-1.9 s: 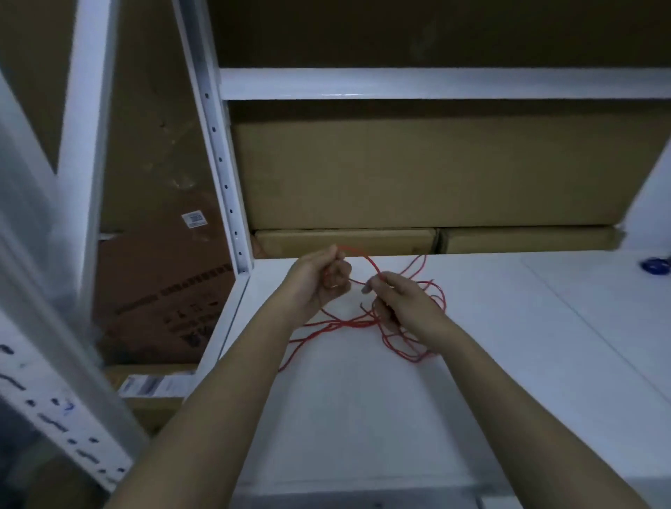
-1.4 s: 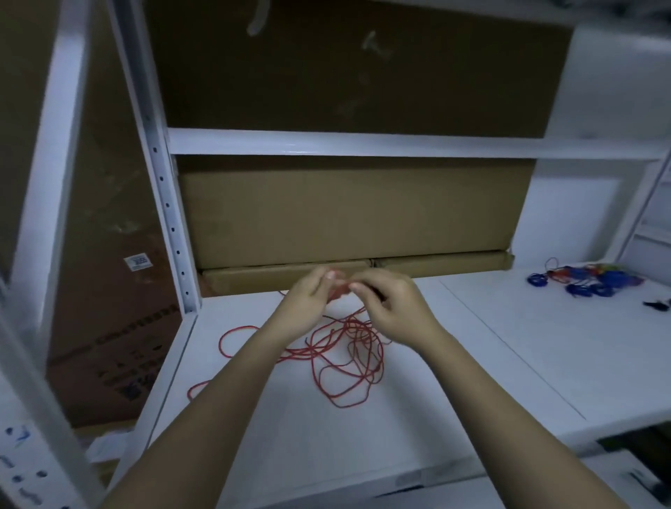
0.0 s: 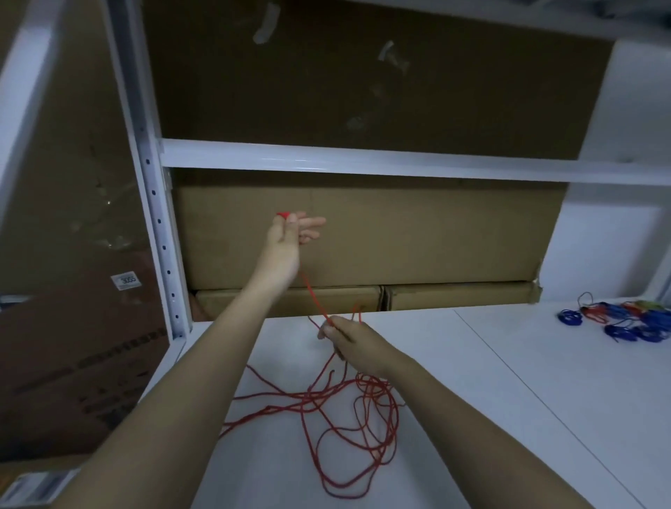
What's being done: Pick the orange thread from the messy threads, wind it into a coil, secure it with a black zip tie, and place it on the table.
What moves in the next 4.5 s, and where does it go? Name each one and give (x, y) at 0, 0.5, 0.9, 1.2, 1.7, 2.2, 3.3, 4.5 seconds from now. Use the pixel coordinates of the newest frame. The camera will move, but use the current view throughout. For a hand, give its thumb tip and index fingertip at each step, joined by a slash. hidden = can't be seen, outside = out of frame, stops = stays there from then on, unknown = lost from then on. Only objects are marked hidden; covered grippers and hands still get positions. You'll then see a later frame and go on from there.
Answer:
orange thread (shorter): (299, 257) (327, 260) (315, 222) (340, 274) (320, 260) (334, 280) (300, 300) (332, 346)
left hand: (288, 212)/(307, 215) (325, 232)/(334, 276) (327, 218)/(336, 228) (343, 254)/(341, 305) (335, 259)/(343, 272) (336, 254)/(359, 277) (308, 289)/(306, 315) (330, 320)/(332, 339)
right hand: (326, 325)/(321, 338) (362, 210)/(363, 218) (328, 291)/(321, 300) (358, 255)/(355, 256) (341, 314)/(331, 319) (346, 276)/(331, 277) (329, 318)/(320, 323) (339, 328)/(324, 318)

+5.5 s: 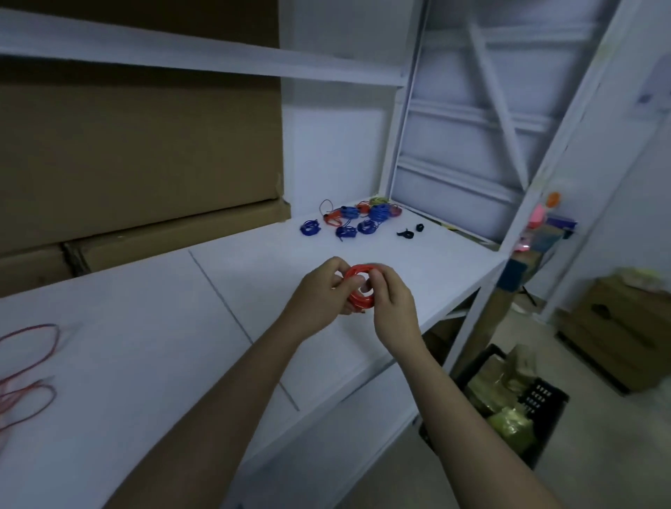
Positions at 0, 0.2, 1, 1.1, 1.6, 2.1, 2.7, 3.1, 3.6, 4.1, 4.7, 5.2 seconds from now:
orange thread (shorter): (361, 285) (398, 264) (431, 225) (428, 224) (417, 216) (407, 218) (403, 220) (413, 208) stops
black tie strap: (405, 234) (405, 234) (405, 234) (407, 236) (398, 229) (401, 236) (385, 230) (403, 207) stops
left hand: (361, 273)/(355, 275) (398, 253)/(394, 255) (409, 225)/(403, 225) (410, 233)/(406, 230) (401, 228)/(399, 225) (402, 226)/(396, 224) (387, 226)/(384, 222) (409, 204)/(415, 197) (412, 197)/(411, 191) (410, 195)/(401, 184) (406, 198)/(414, 192) (408, 200)/(412, 197)
right hand: (375, 271)/(361, 266) (415, 246)/(398, 252) (435, 216)/(430, 219) (431, 215)/(427, 218) (416, 204)/(415, 211) (404, 207)/(404, 214) (401, 208)/(401, 216) (407, 198)/(399, 202) (414, 196)/(406, 193) (414, 195)/(407, 189) (410, 199)/(408, 190) (408, 200)/(407, 192)

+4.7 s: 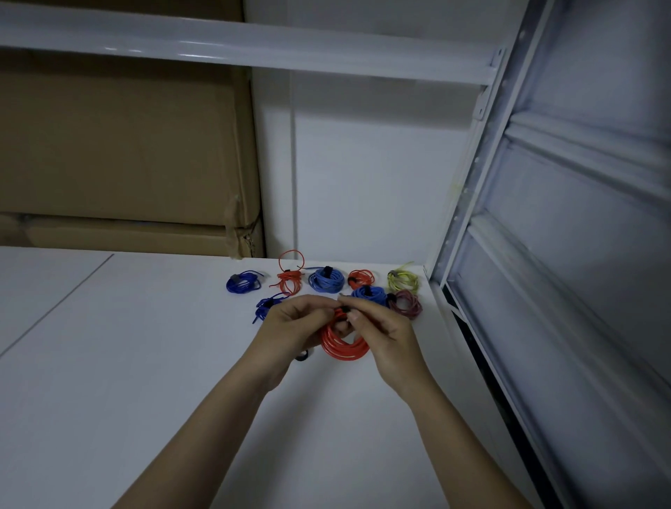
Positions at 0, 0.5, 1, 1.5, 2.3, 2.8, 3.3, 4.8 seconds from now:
orange thread (shorter): (345, 337) (343, 335) (339, 335) (337, 338) (347, 340) (368, 344) (370, 344) hidden
black tie strap: (344, 310) (342, 313) (340, 313) (340, 311) (352, 319) (371, 350) (374, 355) hidden
left hand: (331, 309)/(346, 305) (338, 314)/(345, 313) (334, 309)/(347, 311) (333, 307)/(341, 304) (348, 319)/(354, 315) (371, 353)/(379, 342) (377, 357)/(368, 341) outside
right hand: (351, 314)/(341, 296) (348, 312)/(339, 298) (348, 315)/(337, 300) (337, 318)/(334, 283) (357, 327)/(354, 311) (421, 324)/(411, 324) (416, 330)/(407, 330) outside

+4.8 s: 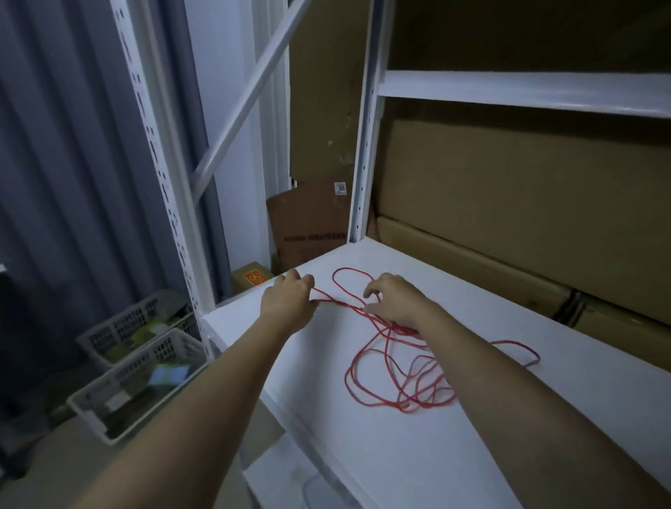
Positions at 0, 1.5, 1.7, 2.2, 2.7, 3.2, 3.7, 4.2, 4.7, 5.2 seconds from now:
orange thread (longer): (393, 346) (391, 340) (409, 315) (429, 316) (432, 278) (447, 279) (444, 293) (406, 323) (427, 290) (420, 294)
left hand: (320, 299)/(312, 278) (409, 301)/(416, 303) (429, 251)/(424, 256) (441, 190)/(433, 207) (473, 68)/(472, 87) (449, 11)/(460, 22) (436, 194)/(429, 217) (414, 189)/(424, 198) (429, 206)/(413, 230) (432, 57)/(445, 73)
right hand: (365, 307)/(364, 293) (406, 309)/(410, 311) (438, 313)/(438, 307) (470, 269)/(454, 278) (568, 67)/(539, 80) (474, 117)/(461, 136) (480, 177)/(483, 179) (389, 274)/(378, 282) (443, 259)/(448, 272) (521, 272)/(518, 256)

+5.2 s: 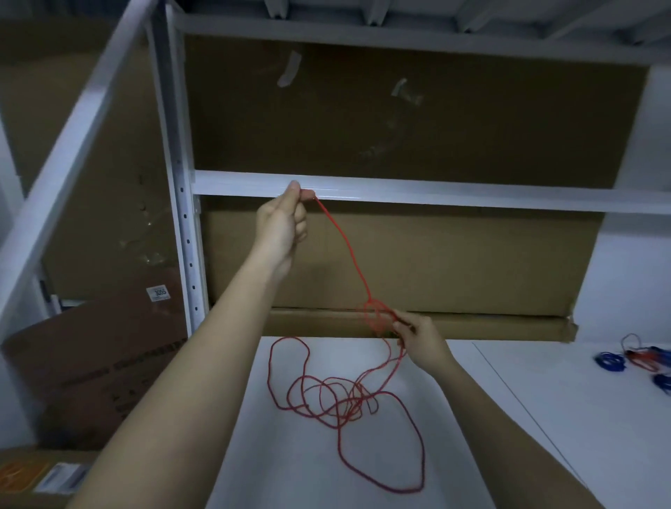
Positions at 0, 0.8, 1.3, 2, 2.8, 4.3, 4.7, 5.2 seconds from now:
orange thread (longer): (351, 383) (339, 386) (343, 396) (338, 387) (338, 349) (344, 357) (348, 340) (351, 331)
left hand: (297, 184)/(315, 198) (316, 213)/(324, 219) (339, 339)/(312, 344) (306, 281)/(293, 300) (322, 196)/(312, 215) (338, 241)/(332, 269) (299, 203)/(310, 216) (310, 184)/(323, 198)
right hand: (396, 324)/(385, 312) (345, 298)/(338, 296) (354, 333)/(347, 332) (399, 320)/(396, 317) (357, 250)/(347, 257) (339, 246)/(340, 247) (347, 250)/(347, 242) (366, 260)/(360, 261)

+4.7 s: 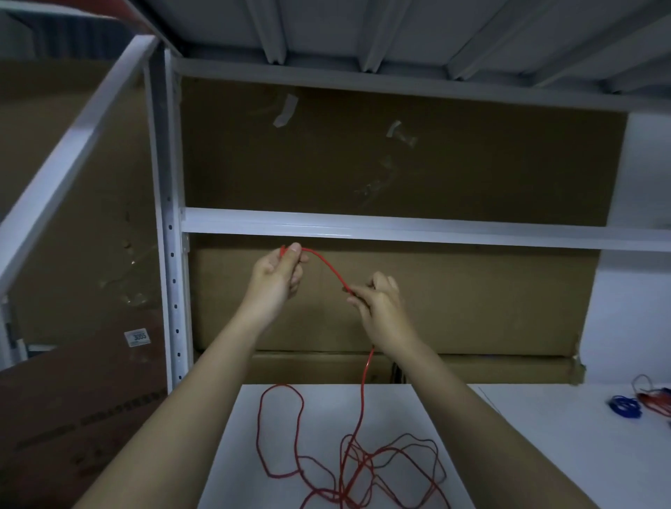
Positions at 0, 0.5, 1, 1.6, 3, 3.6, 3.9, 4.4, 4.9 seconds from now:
orange thread (longer): (351, 399) (353, 387) (354, 385) (364, 217) (278, 240) (313, 292) (300, 310) (323, 314) (308, 263)
left hand: (297, 245)/(308, 259) (308, 225)/(322, 239) (309, 232)/(322, 247) (287, 147)/(307, 169) (292, 237)/(300, 234) (309, 267)/(328, 283) (326, 317)/(315, 325) (317, 294)/(318, 321) (304, 237)/(319, 264)
right hand: (347, 294)/(347, 284) (367, 304)/(360, 304) (360, 319)/(364, 312) (399, 206)/(387, 204) (306, 322)/(323, 349) (340, 310)/(331, 323) (331, 385)/(329, 398) (362, 353)/(364, 361) (407, 250)/(391, 259)

